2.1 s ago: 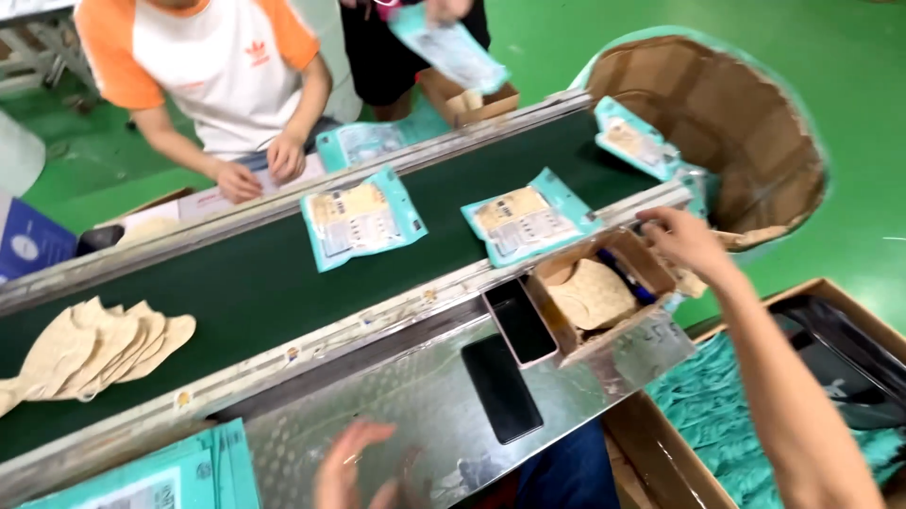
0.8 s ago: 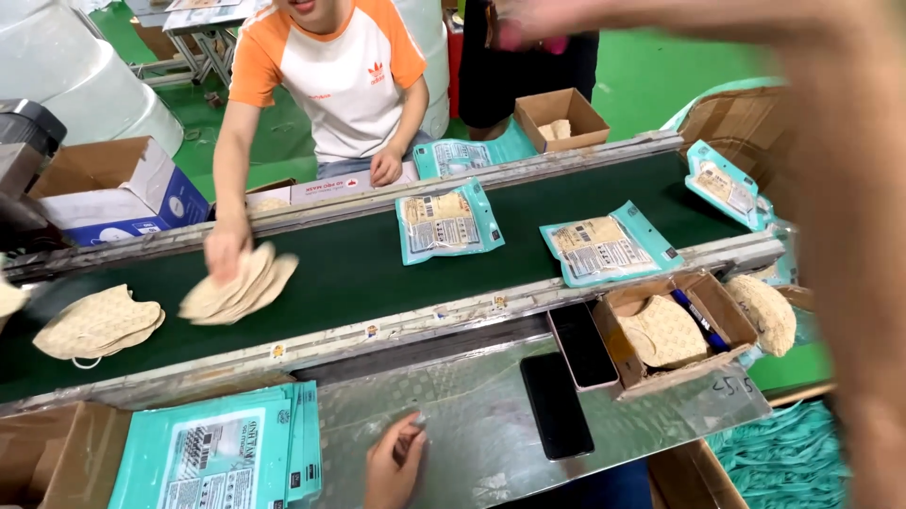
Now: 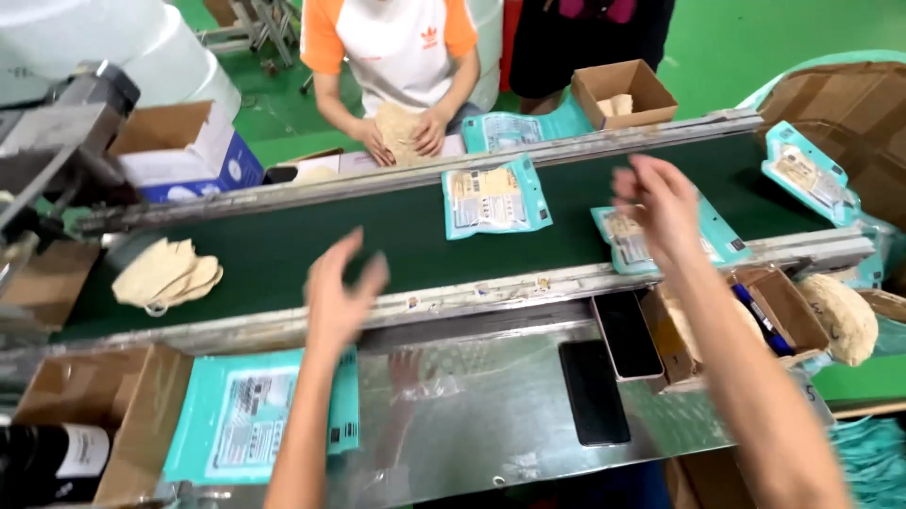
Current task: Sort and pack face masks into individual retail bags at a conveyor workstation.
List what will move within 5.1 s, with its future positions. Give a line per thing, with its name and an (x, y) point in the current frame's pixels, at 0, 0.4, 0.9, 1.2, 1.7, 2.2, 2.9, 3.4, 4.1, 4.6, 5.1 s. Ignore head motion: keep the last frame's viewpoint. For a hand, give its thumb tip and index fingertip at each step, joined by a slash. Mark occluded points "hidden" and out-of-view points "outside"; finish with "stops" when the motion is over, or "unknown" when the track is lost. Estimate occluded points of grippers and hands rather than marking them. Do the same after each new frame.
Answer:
stack of beige face masks: (164, 274) (164, 274) (164, 274) (164, 274) (164, 274) (164, 274) (272, 241) (468, 332) (502, 373) (501, 376) (513, 374)
left hand: (368, 268)/(365, 243) (494, 420)/(493, 397) (486, 421)/(484, 406) (486, 417)/(484, 403) (485, 417)/(483, 403) (479, 422)/(478, 401) (301, 272)/(297, 259) (494, 404)/(499, 369) (503, 430)/(464, 378) (501, 425)/(466, 363) (504, 425)/(478, 392)
right hand: (626, 188)/(619, 180) (493, 422)/(487, 407) (491, 422)/(490, 413) (491, 421)/(489, 413) (491, 425)/(491, 416) (500, 428)/(500, 420) (510, 421)/(511, 412) (504, 360)/(499, 336) (529, 426)/(512, 378) (538, 420)/(523, 382) (528, 431)/(521, 357)

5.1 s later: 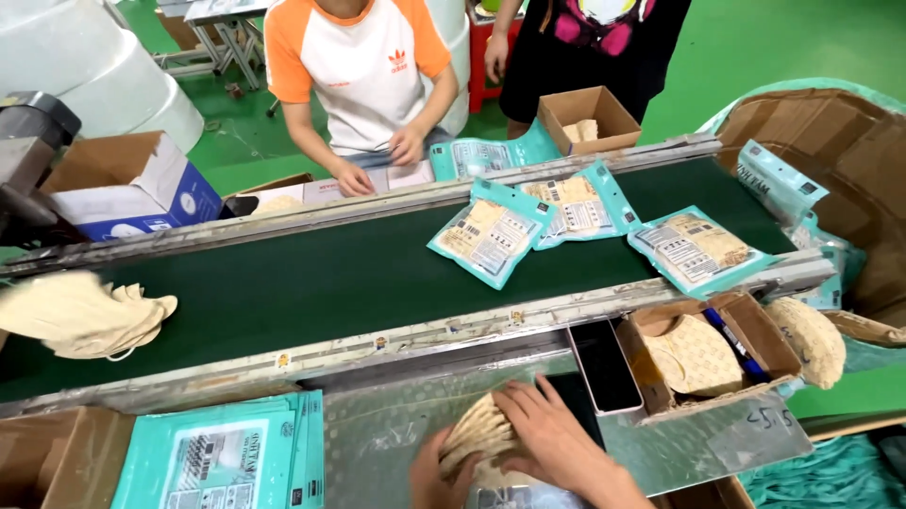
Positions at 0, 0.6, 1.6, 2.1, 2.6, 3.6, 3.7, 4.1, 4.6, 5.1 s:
stack of beige face masks: (481, 433) (467, 413) (444, 413) (420, 424) (392, 486) (477, 493) (473, 495) (455, 495) (463, 503) (486, 451)
teal retail zip bag: (212, 461) (212, 461) (212, 461) (212, 461) (212, 461) (190, 488) (243, 462) (399, 434) (420, 433) (390, 419)
left hand: (482, 461)/(454, 427) (491, 458)/(454, 402) (463, 466)/(418, 416) (459, 469)/(421, 421) (441, 508)/(437, 468) outside/(208, 494) outside/(252, 491) (450, 492)/(435, 462) outside/(442, 481) (436, 462)/(430, 432)
right hand: (505, 473)/(495, 394) (491, 481)/(493, 374) (499, 393)/(481, 366) (442, 503)/(433, 407) outside/(432, 442) (476, 501)/(465, 468) outside/(460, 465) (462, 499)/(449, 460) outside/(477, 493) (488, 457)/(486, 453)

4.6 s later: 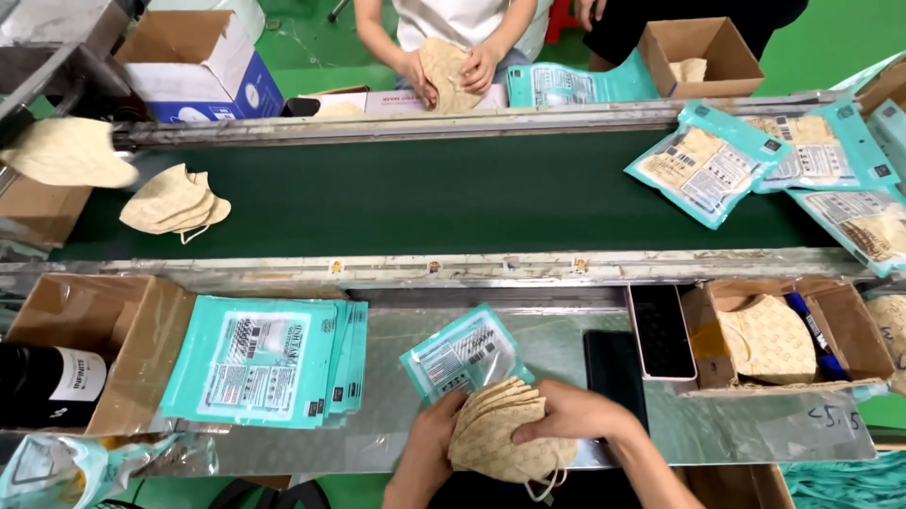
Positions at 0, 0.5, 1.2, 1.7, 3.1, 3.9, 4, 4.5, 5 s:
stack of beige face masks: (507, 431) (531, 392) (517, 417) (519, 435) (508, 400) (519, 326) (526, 321) (537, 294) (531, 318)
teal retail zip bag: (462, 361) (434, 344) (445, 345) (451, 348) (453, 329) (497, 323) (504, 318) (519, 299) (519, 323)
left hand: (475, 439)/(477, 407) (474, 389)/(471, 361) (485, 385)/(477, 373) (502, 390)/(502, 373) (517, 394)/(516, 375) (506, 383)/(506, 358) (510, 384)/(511, 359) (502, 383)/(507, 379) (512, 406)/(508, 404)
right hand: (514, 442)/(510, 423) (525, 392)/(522, 388) (512, 411)/(507, 404) (507, 412)/(493, 402) (526, 393)/(527, 404) (531, 381)/(529, 349) (533, 381)/(529, 353) (529, 363)/(526, 346) (520, 373)/(520, 354)

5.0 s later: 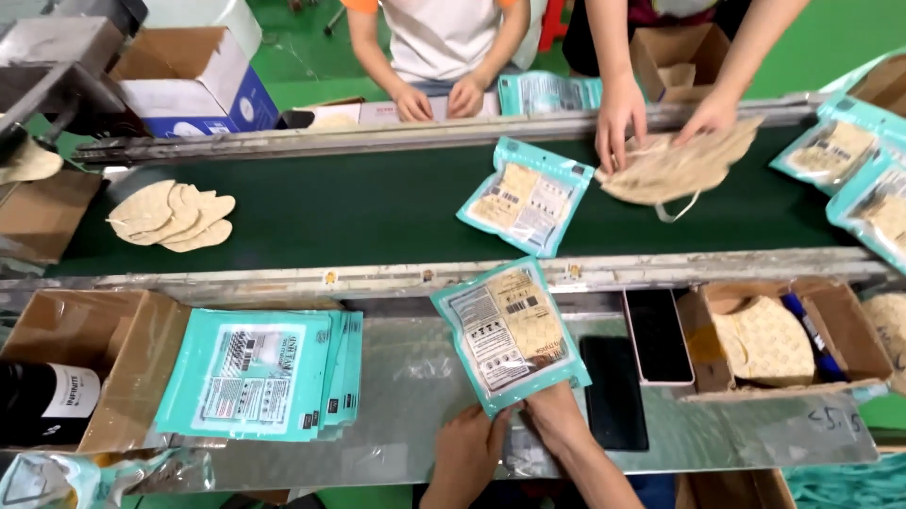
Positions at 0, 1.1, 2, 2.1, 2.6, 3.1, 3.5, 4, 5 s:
stack of beige face masks: (521, 328) (506, 318) (507, 318) (506, 320) (507, 355) (473, 372) (518, 451) (539, 439) (553, 453)
teal retail zip bag: (510, 334) (495, 329) (499, 329) (498, 333) (507, 388) (483, 375) (535, 435) (550, 432) (553, 448)
left hand: (505, 417)/(500, 415) (460, 376)/(448, 354) (461, 382)/(445, 371) (458, 380)/(446, 377) (508, 481)/(464, 425) (525, 426)/(507, 416) (478, 427)/(470, 388) (502, 418)/(503, 412) (548, 441)/(541, 432)
right hand: (511, 383)/(511, 365) (547, 374)/(571, 352) (555, 377)/(557, 368) (556, 379)/(559, 370) (581, 381)/(581, 361) (509, 436)/(507, 374) (576, 411)/(565, 398) (589, 415)/(573, 404) (564, 449)/(565, 429)

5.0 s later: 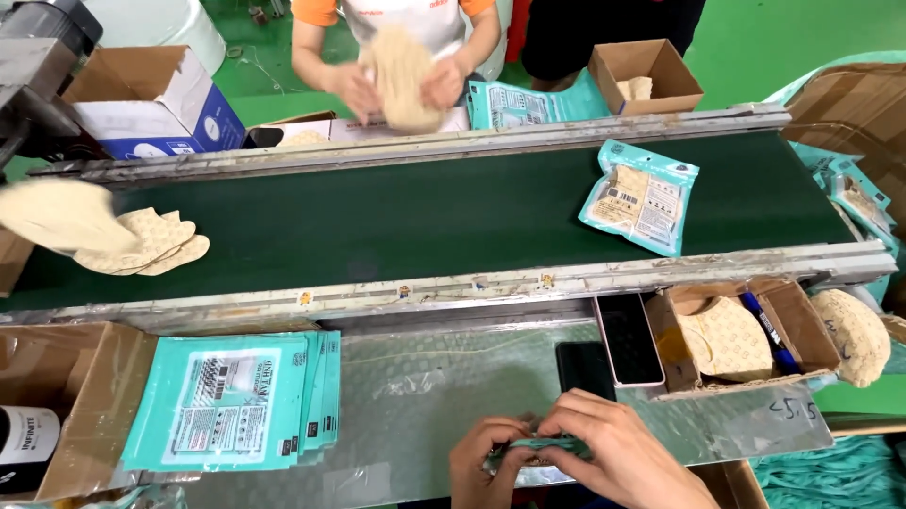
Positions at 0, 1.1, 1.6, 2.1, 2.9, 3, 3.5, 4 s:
teal retail zip bag: (535, 455) (532, 466) (545, 463) (538, 441) (533, 451) (533, 460) (521, 457) (520, 466)
left hand: (530, 449)/(523, 439) (529, 457)/(519, 446) (304, 490)/(316, 460) unknown
right hand: (545, 457)/(546, 436) (550, 464)/(549, 443) (562, 468)/(561, 445) (566, 450)/(568, 428) (556, 453)/(560, 438) (556, 456)/(559, 443) (552, 464)/(552, 448) (559, 469)/(562, 454)

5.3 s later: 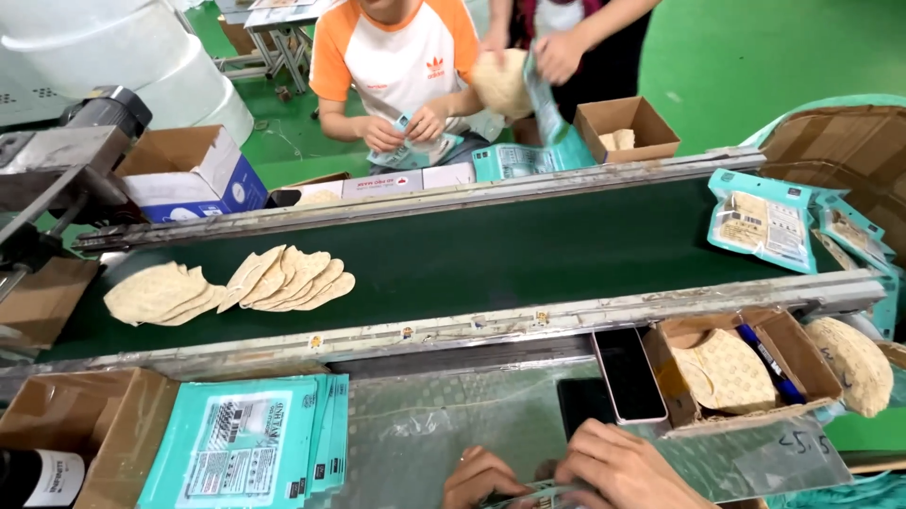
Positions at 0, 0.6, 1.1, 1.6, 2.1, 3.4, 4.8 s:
stack of beige face masks: hidden hidden (492, 468) (512, 472) (533, 476) hidden (543, 488)
teal retail zip bag: (538, 496) (537, 498) (497, 458) (513, 469) (547, 468) outside (548, 472)
left hand: (537, 495)/(521, 490) (529, 498)/(512, 490) (469, 451)/(461, 451) (489, 467)/(476, 464) (499, 464)/(493, 456) outside/(537, 502) (512, 471)/(502, 462)
right hand: (566, 505)/(568, 480) (582, 507)/(586, 481) (636, 241)/(557, 239) (557, 475)/(541, 434) (603, 466)/(611, 461) outside/(566, 498) (608, 468)/(607, 454)

